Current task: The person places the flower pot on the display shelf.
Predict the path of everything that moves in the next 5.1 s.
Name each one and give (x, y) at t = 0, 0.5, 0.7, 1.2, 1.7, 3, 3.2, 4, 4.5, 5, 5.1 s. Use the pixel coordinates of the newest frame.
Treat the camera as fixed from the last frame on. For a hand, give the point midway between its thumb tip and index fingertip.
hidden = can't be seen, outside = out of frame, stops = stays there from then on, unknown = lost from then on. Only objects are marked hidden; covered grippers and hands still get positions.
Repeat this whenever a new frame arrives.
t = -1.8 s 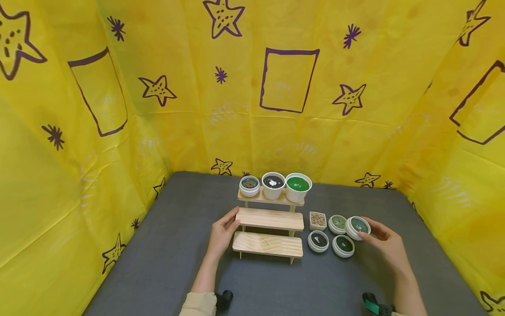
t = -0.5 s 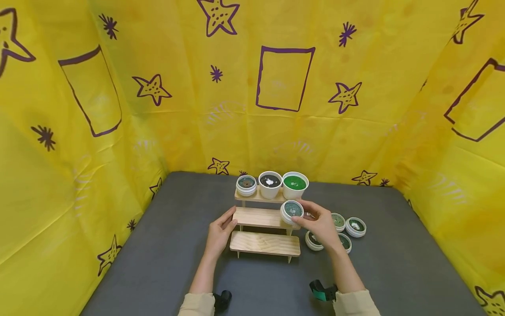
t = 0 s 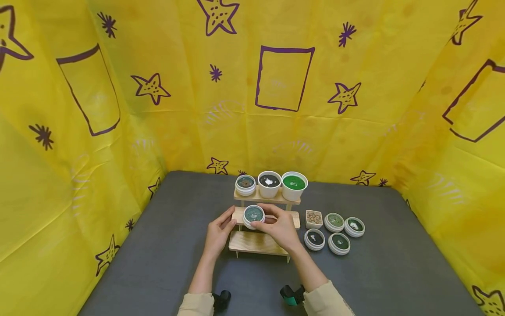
round white pot with blue-green top: (253, 216) (246, 212) stops
right hand: (252, 216) (242, 212) (242, 212) (240, 212) (241, 210) (279, 213) (286, 215) (317, 219) (335, 227) (344, 231) (344, 232)

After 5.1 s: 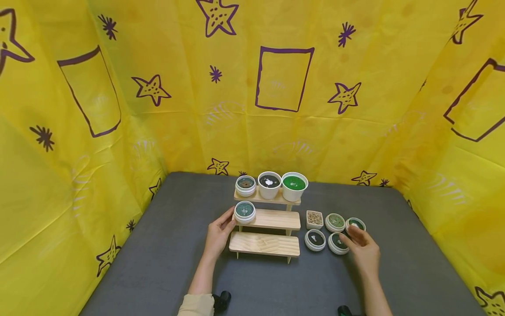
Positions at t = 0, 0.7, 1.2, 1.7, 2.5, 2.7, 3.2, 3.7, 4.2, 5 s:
round white pot with dark green top: (338, 243) (339, 243) (339, 243) (339, 243) (342, 233) (341, 230) (325, 225) (304, 223) (285, 218) (271, 213)
right hand: (345, 233) (340, 241) (339, 244) (339, 243) (344, 234) (342, 230) (324, 225) (301, 224) (283, 218) (269, 214)

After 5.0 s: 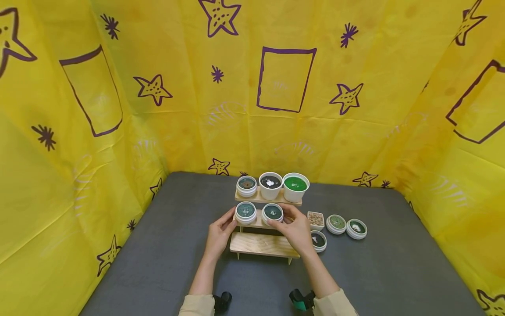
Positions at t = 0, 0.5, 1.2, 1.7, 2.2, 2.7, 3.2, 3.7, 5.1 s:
right hand: (270, 214) (268, 215) (267, 215) (276, 218) (291, 220) (311, 225) (320, 230) (320, 234) (315, 241)

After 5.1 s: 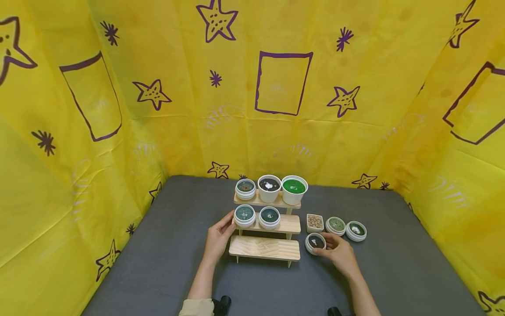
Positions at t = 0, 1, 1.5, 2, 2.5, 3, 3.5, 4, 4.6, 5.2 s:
round white pot with black top: (315, 243) (317, 234) (311, 226) (303, 221) (294, 220) stops
right hand: (315, 244) (317, 234) (311, 225) (303, 222) (293, 220) (291, 219) (291, 220) (313, 220) (347, 219) (361, 224)

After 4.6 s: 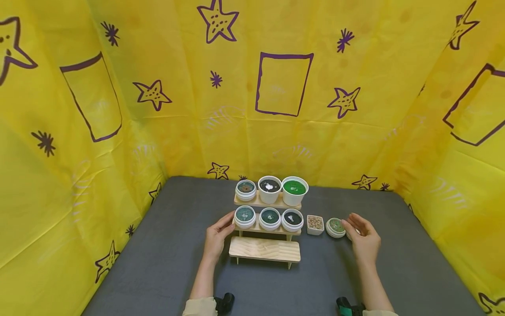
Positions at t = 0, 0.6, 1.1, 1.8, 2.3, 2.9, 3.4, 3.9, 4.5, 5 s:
round white pot with white-flecked green top: (356, 232) (356, 232) (356, 232) (357, 231) (359, 231) (362, 219) (355, 203) (334, 197) (283, 215) (251, 242)
right hand: (347, 220) (362, 225) (359, 232) (357, 233) (360, 232) (363, 219) (355, 203) (334, 198) (280, 217) (247, 244)

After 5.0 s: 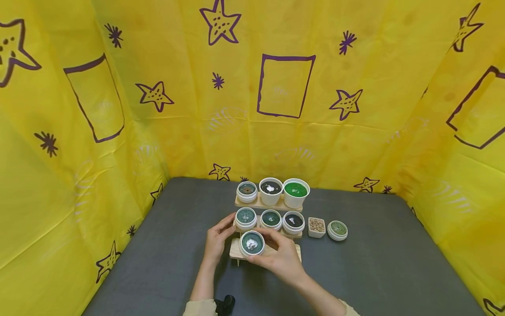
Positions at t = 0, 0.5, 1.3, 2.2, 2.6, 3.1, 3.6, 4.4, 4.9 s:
right hand: (248, 246) (239, 253) (237, 248) (252, 256) (274, 257) (294, 254) (326, 235) (339, 230) (339, 232)

